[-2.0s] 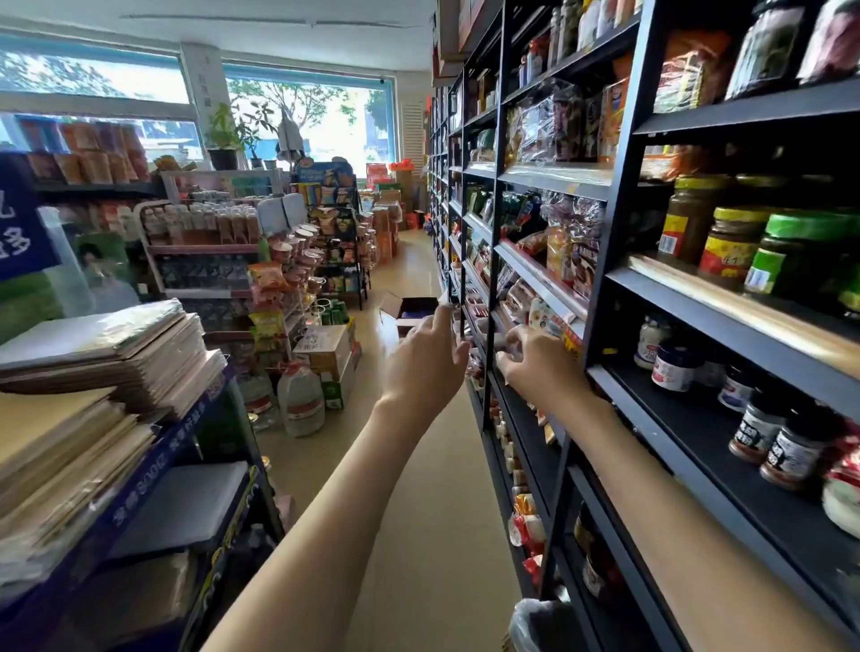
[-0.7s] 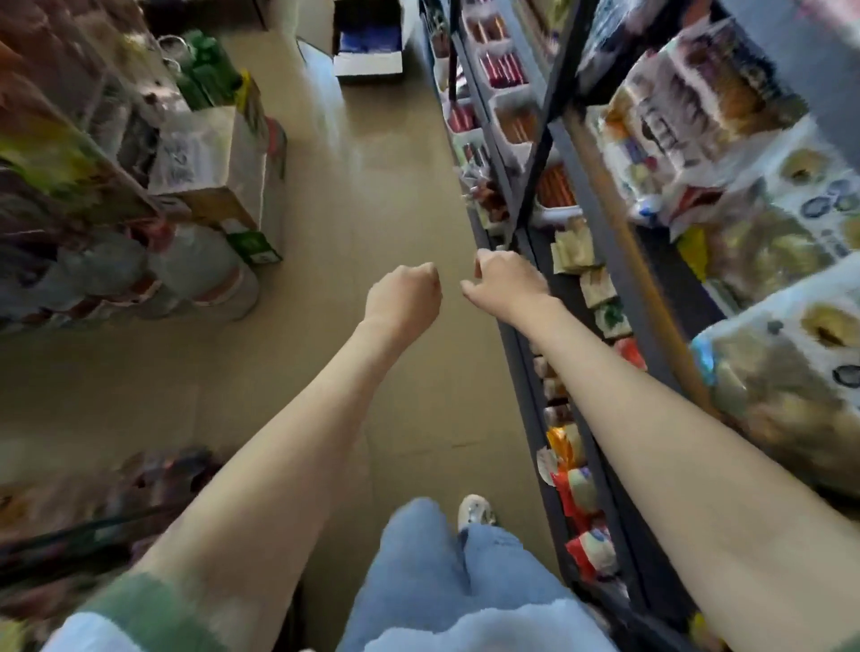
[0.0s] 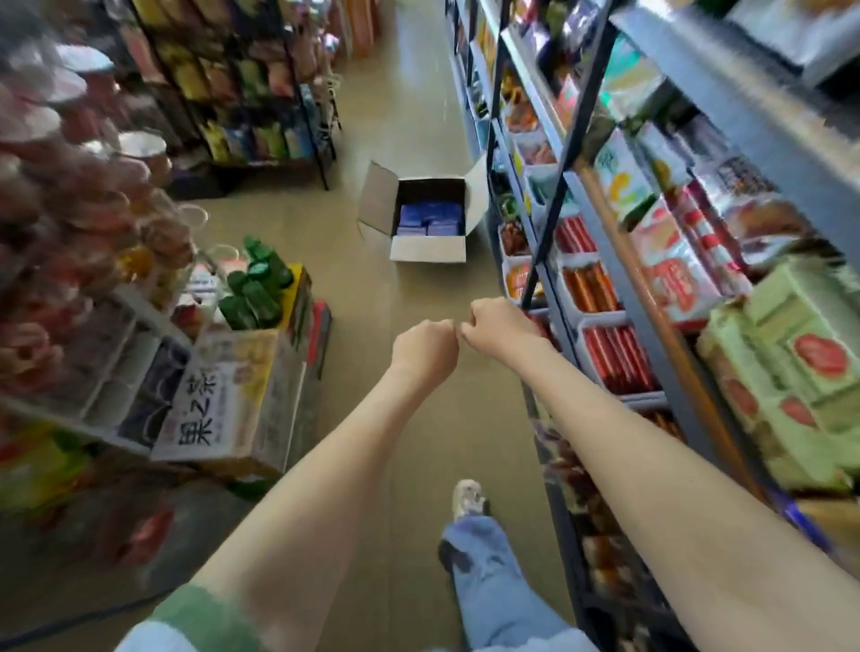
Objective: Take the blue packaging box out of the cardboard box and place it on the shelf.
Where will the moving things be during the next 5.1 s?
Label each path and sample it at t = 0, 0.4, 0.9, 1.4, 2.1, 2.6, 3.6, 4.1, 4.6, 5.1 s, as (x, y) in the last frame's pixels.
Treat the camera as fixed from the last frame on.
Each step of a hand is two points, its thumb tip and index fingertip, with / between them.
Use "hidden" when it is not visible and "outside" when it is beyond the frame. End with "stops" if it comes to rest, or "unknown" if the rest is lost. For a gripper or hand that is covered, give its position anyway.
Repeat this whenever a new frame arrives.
blue and brown Oreo cake box: hidden (435, 210) (435, 210) (435, 210) (435, 210) (438, 199) (428, 59) outside outside outside
left hand: (444, 334)/(444, 339) (395, 173)/(392, 181) (396, 94)/(395, 101) (403, 98)/(402, 104) (415, 195)/(415, 196) (424, 202)/(422, 196) (417, 41)/(426, 51) outside outside outside
right hand: (466, 324)/(473, 324) (405, 177)/(413, 182) (404, 102)/(410, 108) (421, 108)/(423, 111) (433, 201)/(438, 192) (431, 200)/(434, 186) (429, 44)/(432, 58) outside outside outside

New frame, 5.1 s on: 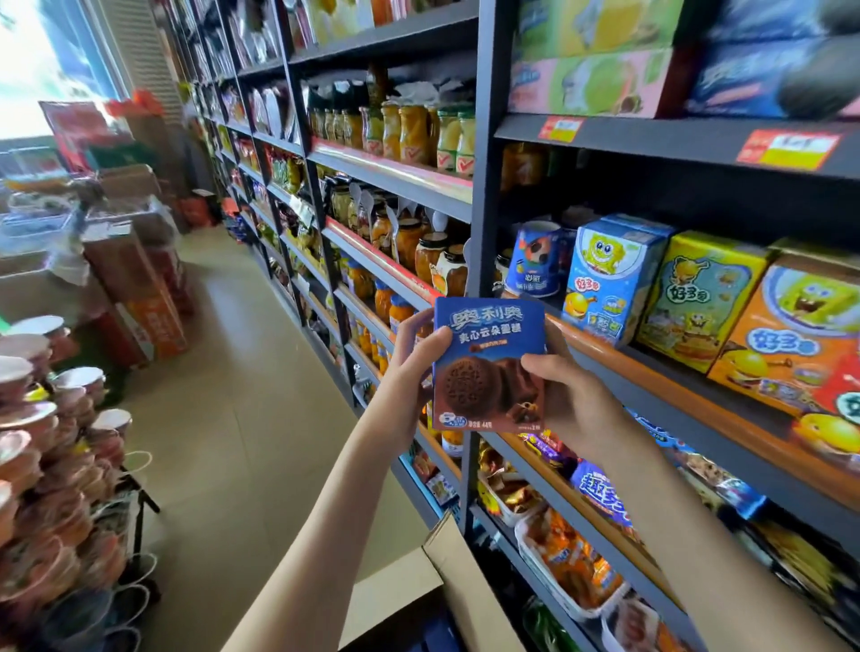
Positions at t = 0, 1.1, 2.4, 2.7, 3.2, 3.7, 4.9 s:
blue and brown Oreo cake box: (489, 364) outside outside outside hidden hidden hidden
left hand: (452, 335)/(449, 317) outside outside outside outside unknown
right hand: (514, 366)/(503, 320) outside outside outside unknown

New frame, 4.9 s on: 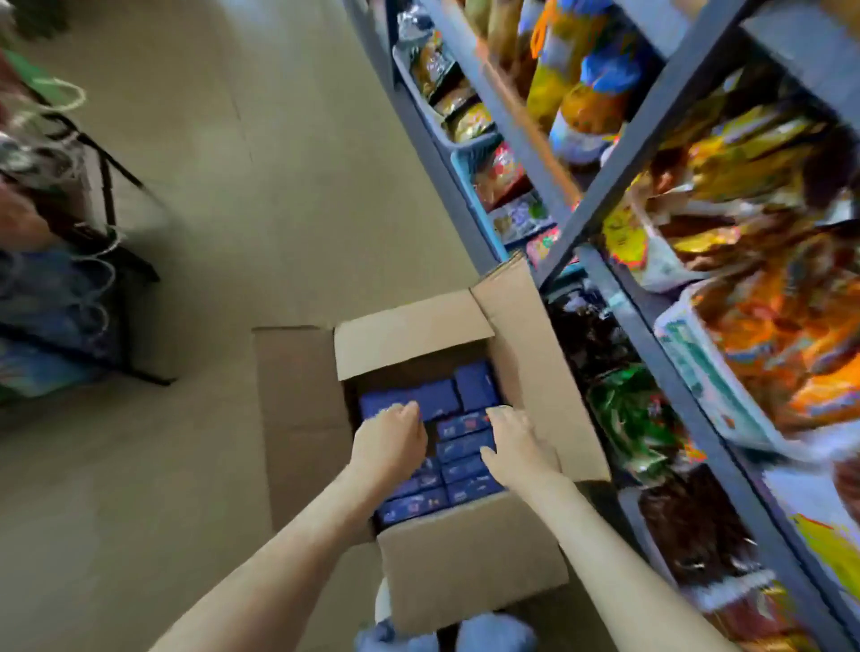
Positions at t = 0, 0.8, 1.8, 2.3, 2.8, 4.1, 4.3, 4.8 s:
blue and pink Oreo cake box: (433, 399) (428, 377) hidden hidden hidden hidden hidden hidden
left hand: (419, 419)/(413, 419) (392, 416)/(394, 403) unknown
right hand: (482, 438)/(488, 403) (428, 398)/(437, 355) unknown

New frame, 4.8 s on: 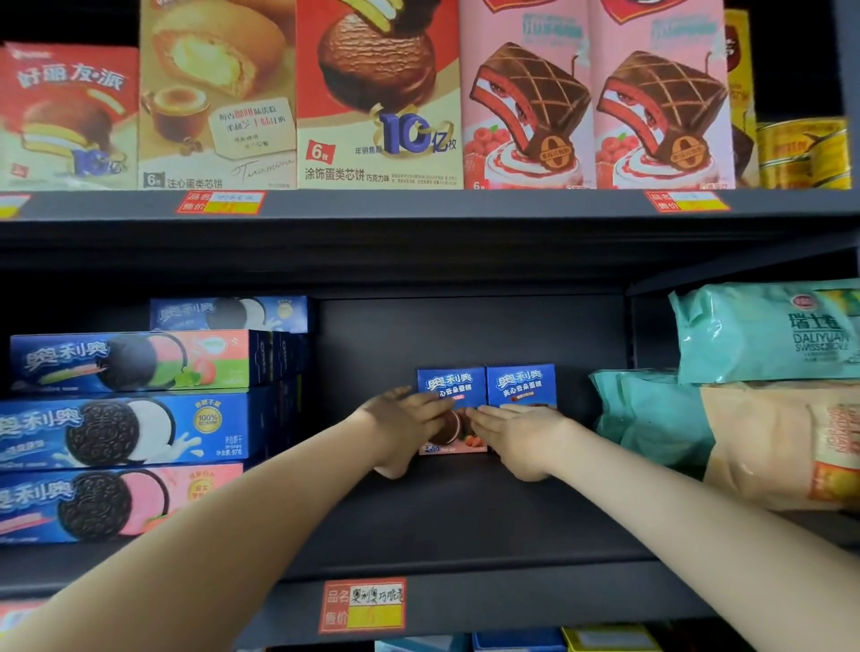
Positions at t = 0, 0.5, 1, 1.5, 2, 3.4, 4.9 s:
blue and pink Oreo cake box: (451, 410) (485, 435) stops
left hand: (395, 449)/(448, 412) (452, 528)/(452, 454) unknown
right hand: (505, 442)/(463, 410) (430, 554)/(405, 454) unknown

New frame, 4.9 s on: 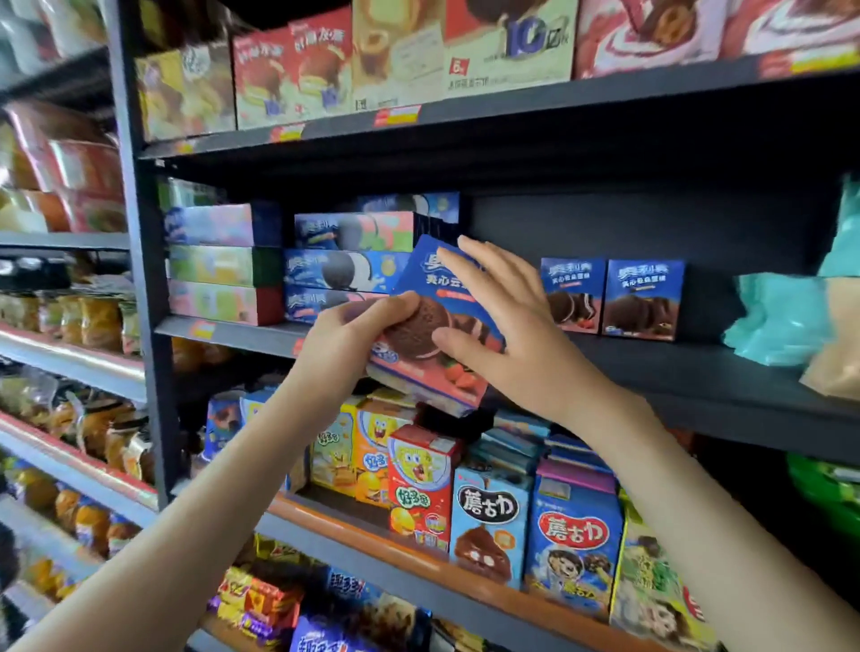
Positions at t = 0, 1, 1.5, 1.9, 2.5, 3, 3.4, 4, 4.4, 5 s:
blue and pink Oreo cake box: (437, 327) (563, 302) (558, 300) (570, 302) (609, 306) (618, 305) (610, 304) stops
left hand: (413, 298)/(427, 322) (530, 300)/(528, 309) (521, 273)/(534, 280) (528, 244)/(569, 286) (571, 248)/(609, 287) (606, 265)/(609, 288) (566, 278)/(543, 213) (245, 609)/(240, 627) outside outside
right hand: (431, 326)/(436, 248) (574, 293)/(558, 279) (588, 295)/(573, 283) (591, 280)/(598, 279) (619, 297)/(628, 293) (632, 313)/(627, 298) (583, 310)/(584, 244) (230, 635)/(237, 621) outside outside

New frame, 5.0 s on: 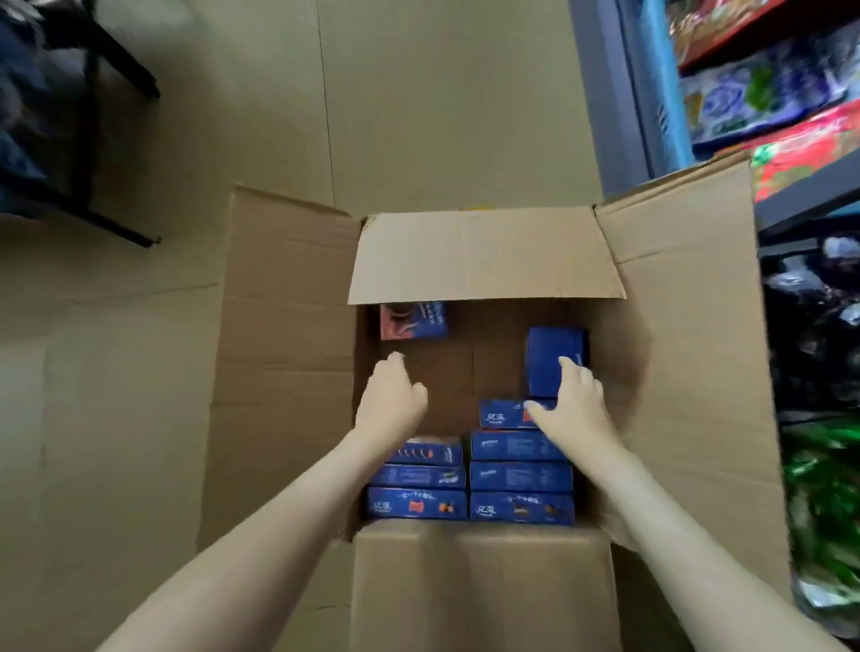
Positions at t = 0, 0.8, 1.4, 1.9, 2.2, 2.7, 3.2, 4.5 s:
blue and pink Oreo cake box: (413, 320) (398, 306) (434, 304) (469, 346) hidden hidden hidden hidden
left hand: (415, 383)/(400, 356) (407, 318)/(384, 311) (421, 318)/(413, 322) (319, 349)/(346, 433) unknown
right hand: (527, 398)/(563, 356) (466, 319)/(494, 311) (445, 304)/(474, 303) (491, 475)/(546, 444) unknown

